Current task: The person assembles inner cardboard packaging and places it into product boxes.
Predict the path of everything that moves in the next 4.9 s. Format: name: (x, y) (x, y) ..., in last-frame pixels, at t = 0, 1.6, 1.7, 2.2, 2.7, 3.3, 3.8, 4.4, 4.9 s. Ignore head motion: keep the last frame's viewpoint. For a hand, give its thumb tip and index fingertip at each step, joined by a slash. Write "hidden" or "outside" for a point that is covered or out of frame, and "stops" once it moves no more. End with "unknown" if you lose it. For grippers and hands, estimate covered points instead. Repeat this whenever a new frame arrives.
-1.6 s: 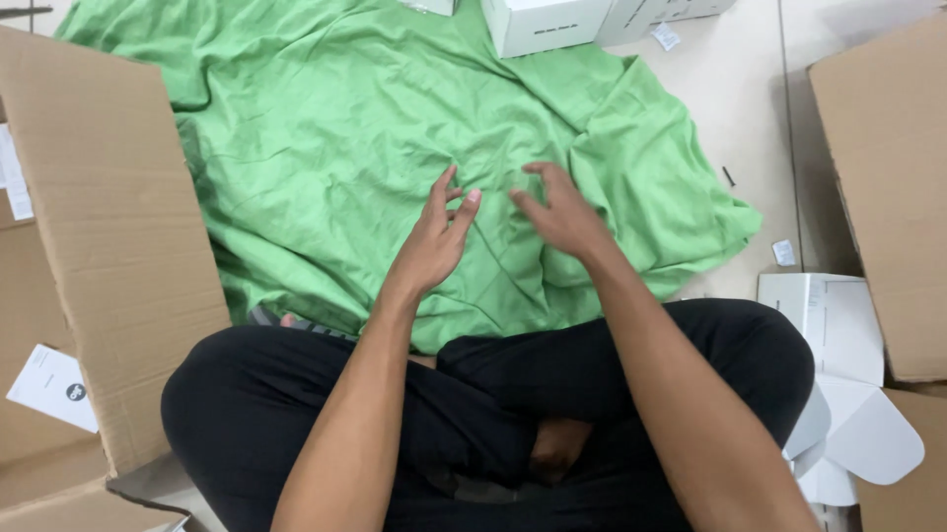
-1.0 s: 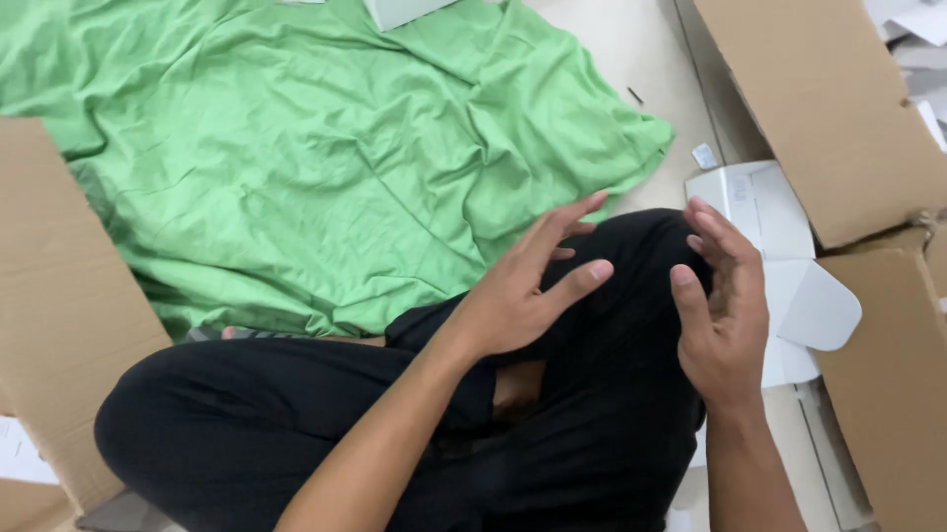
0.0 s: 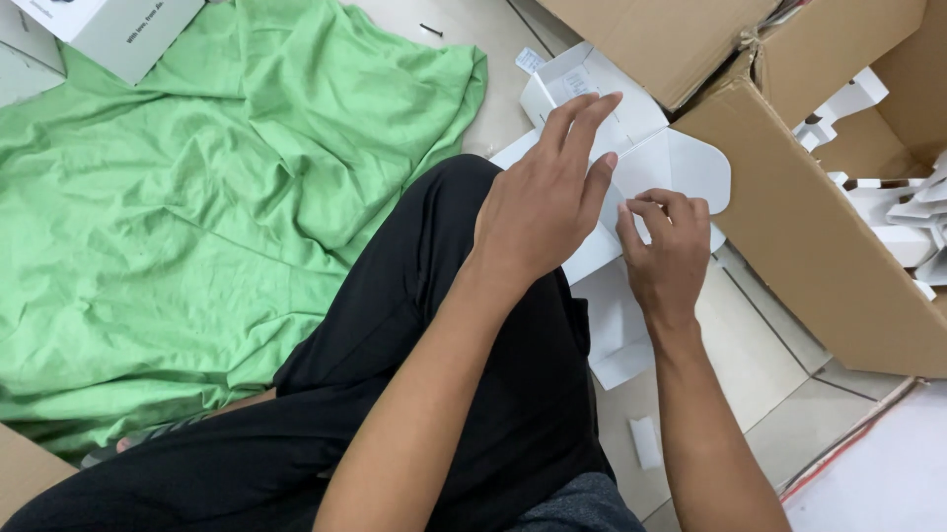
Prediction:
white product box with hinged lid: (616, 318) (161, 259) (82, 277) (150, 252) (152, 230) (166, 232) (150, 218) stops
left hand: (610, 160)/(611, 98) outside outside (20, 289)/(44, 278) (100, 285)/(64, 258) (138, 287)/(98, 261) outside outside outside
right hand: (620, 212)/(630, 208) outside outside (138, 210)/(127, 181) (174, 243)/(165, 213) (179, 247)/(180, 218) (51, 266)/(17, 213) outside outside

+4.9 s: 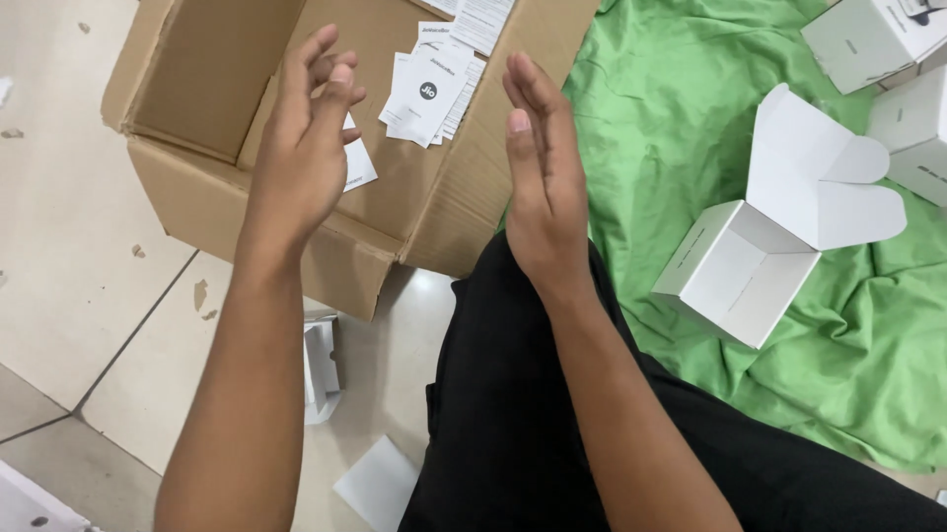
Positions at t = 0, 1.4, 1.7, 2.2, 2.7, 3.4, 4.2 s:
Jio warranty card: (426, 92) (356, 54) (374, 33) (441, 81) (423, 115) (424, 92) (568, 55)
white leaflet with printed text: hidden hidden hidden (452, 1) (378, 35) (306, 57) (350, 167)
left hand: (340, 75)/(328, 30) (327, 66)/(324, 52) (302, 43)/(308, 32) (377, 142)/(382, 129) (358, 43)/(378, 53) outside/(242, 10) (377, 62)/(377, 58)
right hand: (516, 121)/(517, 63) (478, 129)/(468, 112) (464, 131)/(463, 112) (473, 127)/(486, 87) (469, 132)/(463, 87) (465, 139)/(459, 115) (574, 117)/(578, 97)

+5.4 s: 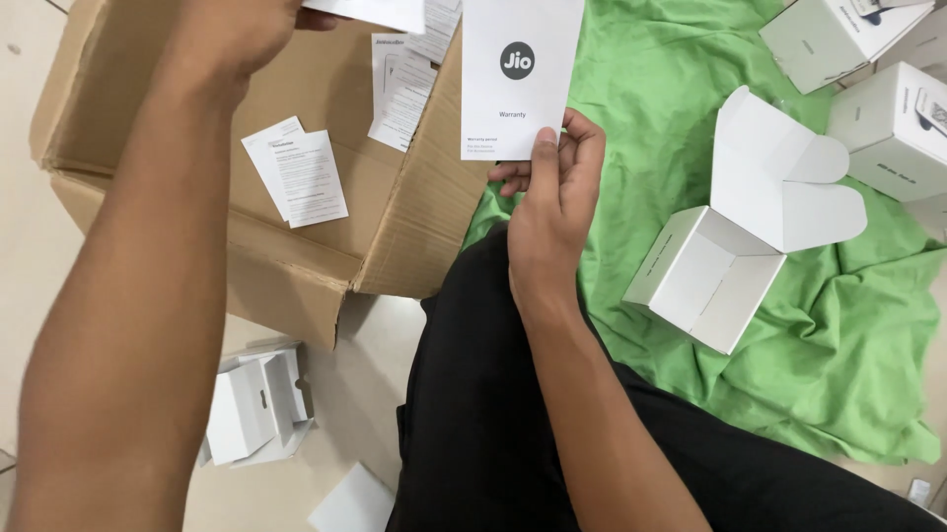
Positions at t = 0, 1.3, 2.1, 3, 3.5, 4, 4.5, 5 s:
Jio warranty card: (516, 65) (824, 312) (807, 303) (747, 288) (737, 280) (683, 301) (682, 290) (676, 278)
QR code leaflet: (370, 12) (781, 290) (784, 288) hidden hidden hidden hidden hidden
left hand: outside/(336, 4) (797, 284)/(782, 261) (794, 309)/(789, 277) (805, 309)/(795, 302) (797, 300)/(780, 291) (714, 321)/(711, 289) (703, 312)/(708, 289) (693, 327)/(699, 294)
right hand: (549, 132)/(543, 115) outside/(942, 378) (931, 387)/(920, 371) (822, 362)/(823, 352) (815, 365)/(804, 356) (757, 359)/(750, 349) (749, 347)/(750, 339) (734, 348)/(735, 335)

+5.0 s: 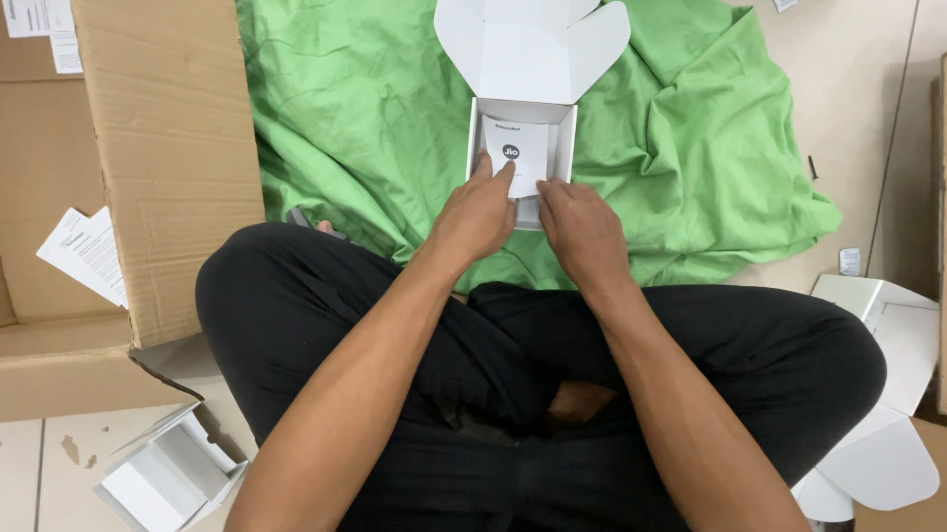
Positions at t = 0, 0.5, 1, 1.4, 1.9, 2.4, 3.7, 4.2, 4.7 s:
white product box with hinged lid: (524, 126) (524, 126) (533, 134) (525, 135) (542, 148) stops
Jio warranty card: (513, 155) (512, 151) (523, 193) stops
left hand: (509, 199)/(508, 164) (525, 183)/(527, 152) (483, 188)/(468, 146) (487, 183)/(455, 144) (560, 163)/(526, 103) (743, 183)/(716, 115) outside outside outside
right hand: (540, 200)/(540, 186) (534, 213)/(538, 205) (569, 196)/(576, 171) (569, 189)/(592, 160) (606, 174)/(632, 136) (793, 186)/(885, 123) outside unknown

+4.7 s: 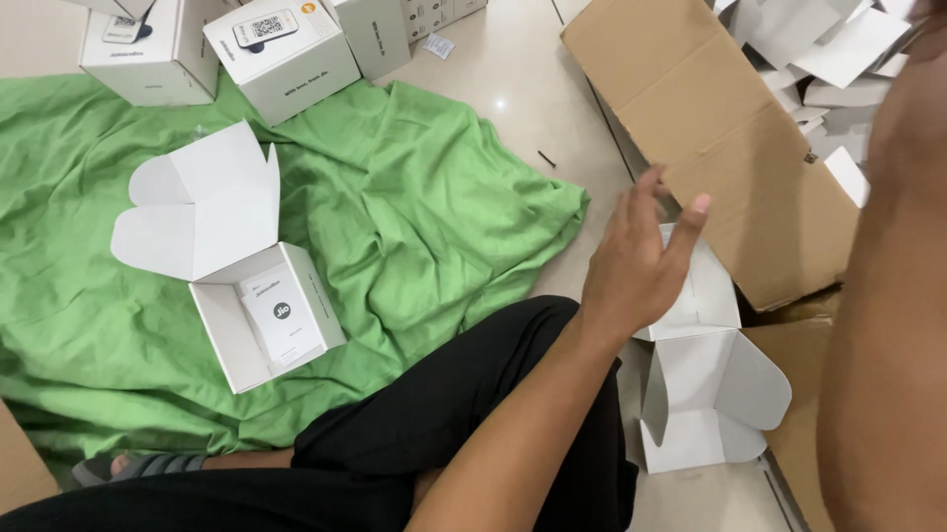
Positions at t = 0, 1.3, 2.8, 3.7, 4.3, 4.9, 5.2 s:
white cardboard insert with round holes: hidden (222, 256) (253, 261) (269, 274) (282, 285) (274, 285) (274, 281)
left hand: (709, 212)/(659, 168) outside/(63, 281) (56, 311)/(123, 294) (112, 309)/(157, 304) (167, 319)/(150, 293) (169, 338)/(159, 296) (182, 336)/(161, 295)

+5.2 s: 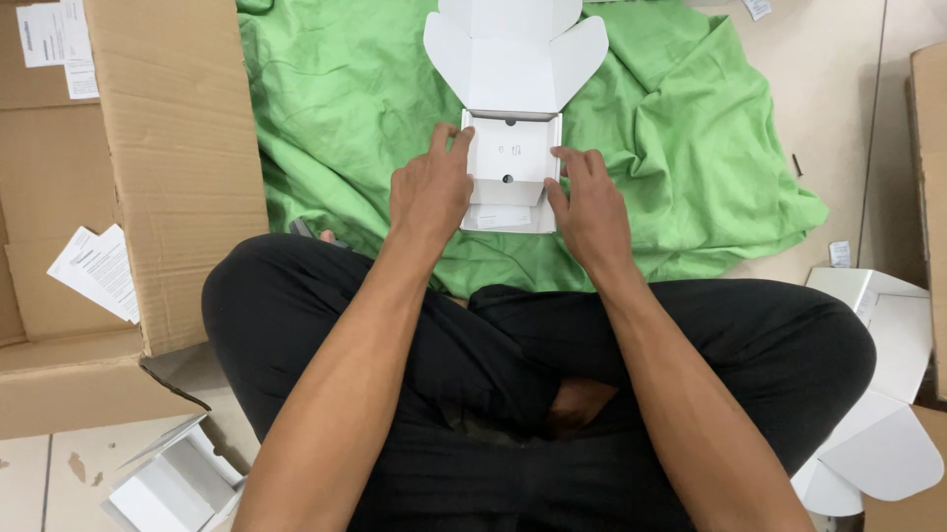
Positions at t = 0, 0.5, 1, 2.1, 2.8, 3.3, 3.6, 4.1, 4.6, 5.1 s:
white folded cardboard insert with slots: hidden hidden hidden outside outside outside outside outside (601, 155) (571, 121)
left hand: (463, 178)/(465, 130) (516, 132)/(485, 81) (871, 178)/(826, 106) outside outside outside outside outside (546, 206)/(551, 178) (501, 134)/(509, 114)
right hand: (547, 185)/(556, 152) (588, 163)/(610, 114) outside outside outside outside outside outside (716, 231)/(736, 173) (614, 191)/(624, 141)

